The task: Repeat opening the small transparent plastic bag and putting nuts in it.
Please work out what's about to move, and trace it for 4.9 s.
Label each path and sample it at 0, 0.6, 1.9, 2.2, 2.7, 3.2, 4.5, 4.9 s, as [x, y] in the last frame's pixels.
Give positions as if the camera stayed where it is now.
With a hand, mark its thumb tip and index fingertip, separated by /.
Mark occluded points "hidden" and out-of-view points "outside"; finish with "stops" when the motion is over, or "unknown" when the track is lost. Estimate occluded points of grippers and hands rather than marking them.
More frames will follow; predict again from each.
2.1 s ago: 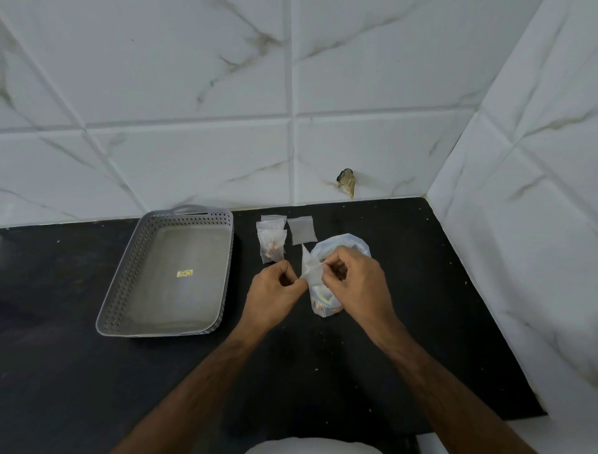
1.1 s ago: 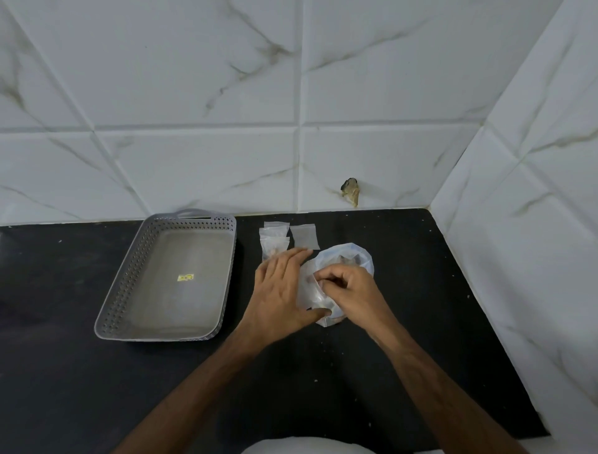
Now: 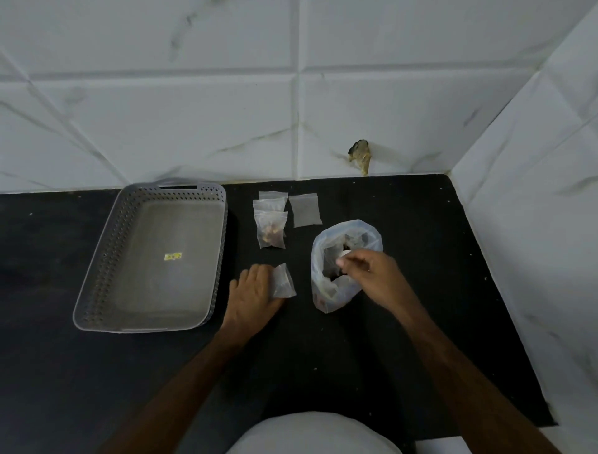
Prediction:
small transparent zip bag: [280, 282] [253, 300] [253, 300] [253, 300] [253, 300] [253, 300] [253, 300] [271, 297]
white plastic measuring spoon: [344, 256] [355, 259] [378, 255] [351, 273] [347, 270] [346, 268] [357, 260] [355, 261]
bluish plastic bag of nuts: [340, 263] [340, 263] [349, 265] [347, 265] [355, 264] [356, 262] [358, 261] [350, 265]
left hand: [285, 296]/[269, 275] [314, 274]/[298, 247] [329, 280]/[303, 269] [328, 313]/[308, 270] [321, 293]/[315, 281] [329, 290]/[319, 268] [311, 264]/[307, 245] [288, 311]/[278, 265]
right hand: [342, 264]/[340, 265] [366, 271]/[376, 260] [377, 258]/[380, 247] [356, 266]/[354, 265] [356, 271]/[353, 271] [358, 267]/[354, 268] [375, 266]/[370, 262] [374, 266]/[369, 263]

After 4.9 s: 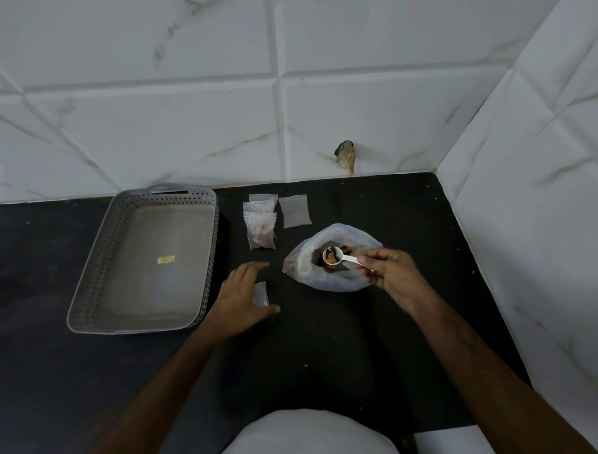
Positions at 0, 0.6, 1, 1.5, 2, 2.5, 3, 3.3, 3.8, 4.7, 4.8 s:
small transparent zip bag: [259, 295] [262, 297] [274, 287] [267, 290] [260, 281] [247, 291] [248, 273] stops
white plastic measuring spoon: [339, 256] [318, 269] [304, 263] [294, 259] [309, 243] [355, 242] [339, 263] [323, 261] [322, 257] [323, 252] [324, 252]
left hand: [277, 309]/[267, 264] [277, 310]/[268, 281] [301, 289]/[287, 257] [300, 276]/[287, 248] [293, 278]/[282, 249] [257, 304]/[252, 272] [294, 270]/[283, 247] [298, 269]/[292, 258] [294, 260]/[294, 249] [291, 252]/[291, 250] [287, 251]/[288, 249]
right hand: [359, 261]/[355, 259] [339, 273]/[334, 271] [328, 265]/[323, 261] [319, 266]/[313, 261] [335, 252]/[331, 245] [374, 254]/[372, 249] [355, 268]/[345, 259] [348, 258]/[340, 248] [323, 231]/[336, 244] [348, 227]/[346, 233] [339, 261]/[334, 264]

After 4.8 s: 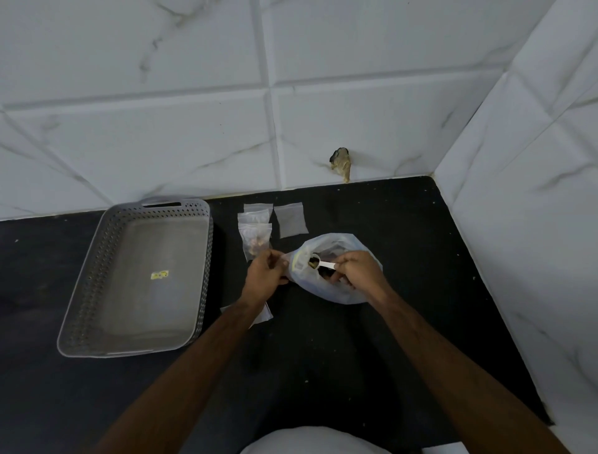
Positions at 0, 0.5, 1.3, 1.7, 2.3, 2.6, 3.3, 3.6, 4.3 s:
small transparent zip bag: [261, 314] [261, 314] [259, 306] [273, 299] [272, 286] [269, 288] [250, 298] [235, 302] [235, 302]
white plastic measuring spoon: [321, 263] [337, 268] [308, 282] [292, 287] [284, 275] [302, 260] [343, 274] [336, 275] [327, 280]
bluish plastic bag of nuts: [331, 267] [322, 278] stops
left hand: [284, 262]/[284, 261] [267, 279]/[268, 261] [265, 319]/[261, 298] [285, 307]/[275, 282] [282, 293]/[272, 270] [277, 297]/[269, 274] [257, 310]/[245, 275] [302, 276]/[271, 246] [298, 280]/[287, 264]
right hand: [338, 272]/[332, 275] [359, 279]/[350, 276] [332, 291]/[323, 291] [317, 288]/[308, 289] [311, 288]/[300, 279] [328, 277]/[317, 272] [352, 283]/[347, 276] [342, 279]/[339, 276] [337, 286]/[331, 285]

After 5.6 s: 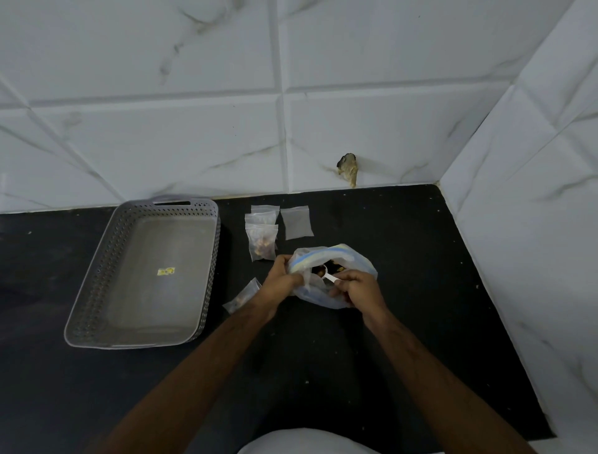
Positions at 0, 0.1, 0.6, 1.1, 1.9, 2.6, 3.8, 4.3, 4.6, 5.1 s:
small transparent zip bag: [242, 297] [242, 297] [242, 297] [242, 297] [242, 297] [252, 295] [272, 297] [267, 298] [260, 297] [259, 290]
white plastic measuring spoon: [328, 276] [326, 274] [330, 275] [337, 278] [343, 274] [337, 279] [298, 277] [286, 282] [277, 276] [289, 270]
bluish plastic bag of nuts: [330, 275] [329, 273] [330, 275] [336, 276] [335, 273] [320, 283] stops
left hand: [304, 282]/[298, 260] [304, 273]/[295, 255] [306, 274]/[301, 257] [310, 275]/[306, 257] [308, 267]/[296, 256] [259, 293]/[260, 263] [295, 296]/[280, 277] [291, 295]/[277, 271] [287, 289]/[269, 265] [286, 289]/[268, 261]
right hand: [338, 284]/[331, 280] [339, 283]/[331, 280] [344, 285]/[335, 279] [352, 287]/[344, 282] [362, 286]/[352, 280] [356, 290]/[347, 286] [324, 285]/[312, 283] [308, 287]/[295, 286] [311, 305]/[301, 284] [318, 278]/[307, 276]

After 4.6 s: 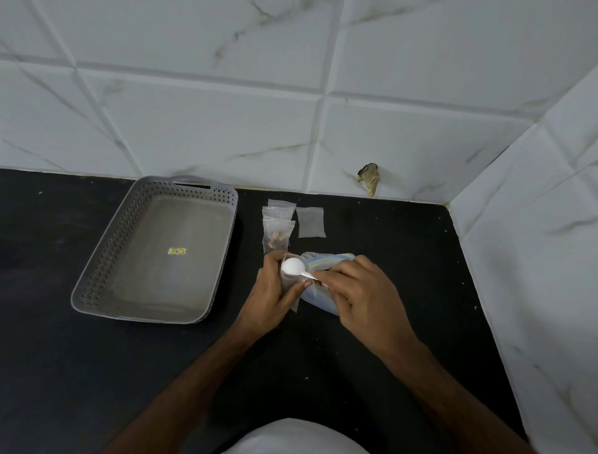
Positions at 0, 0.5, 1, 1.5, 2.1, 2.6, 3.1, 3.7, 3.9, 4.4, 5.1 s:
small transparent zip bag: [292, 284] [293, 277] [265, 301] [279, 297] [285, 305] stops
white plastic measuring spoon: [299, 269] [314, 264] [355, 276] [357, 288] [351, 264] [352, 267] [349, 269] [349, 272] [351, 273] [358, 277] [365, 272]
bluish plastic bag of nuts: [323, 280] [323, 280] [323, 280] [323, 280] [340, 272] [344, 266] [347, 262] [347, 264] [348, 265] [354, 265] [354, 265]
left hand: [308, 282]/[293, 256] [308, 282]/[292, 252] [275, 315]/[267, 283] [289, 295]/[278, 278] [332, 271]/[310, 248] [326, 263]/[315, 252] [321, 256]/[324, 251] [327, 253]/[332, 254] [328, 254]/[335, 257] [335, 252]/[335, 250] [333, 255]/[326, 234]
right hand: [328, 301]/[322, 279] [341, 275]/[331, 271] [374, 290]/[364, 285] [369, 296]/[362, 292] [360, 269]/[354, 267] [360, 269]/[355, 267] [359, 276]/[352, 270] [356, 285]/[352, 274] [362, 284]/[357, 276] [374, 289]/[367, 282] [380, 286]/[373, 278]

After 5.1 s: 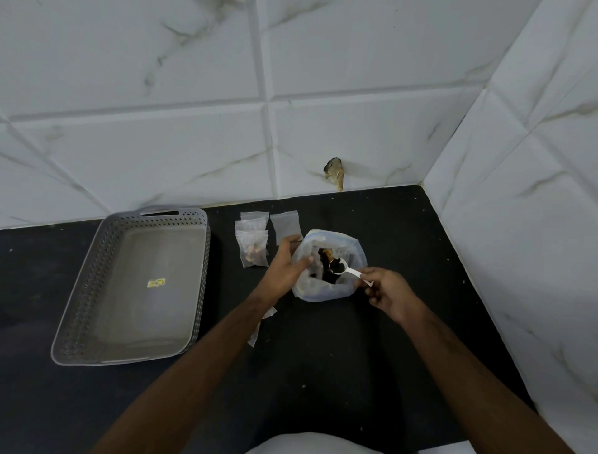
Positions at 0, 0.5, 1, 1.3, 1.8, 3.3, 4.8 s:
small transparent zip bag: [261, 324] [257, 309] [260, 308] [267, 297] [276, 286] [280, 268] [295, 265]
white plastic measuring spoon: [346, 269] [334, 276] [324, 278] [296, 291] [287, 280] [331, 280] [331, 280]
bluish plastic bag of nuts: [328, 266] [311, 273] stops
left hand: [309, 259]/[299, 238] [271, 323]/[243, 286] [262, 321]/[257, 303] [270, 307]/[266, 287] [283, 293]/[275, 272] [290, 277]/[281, 255] [284, 250]/[286, 246]
right hand: [362, 280]/[354, 273] [353, 285]/[344, 278] [340, 288]/[331, 282] [317, 298]/[307, 291] [310, 280]/[297, 274] [344, 284]/[338, 274] [312, 245]/[301, 242]

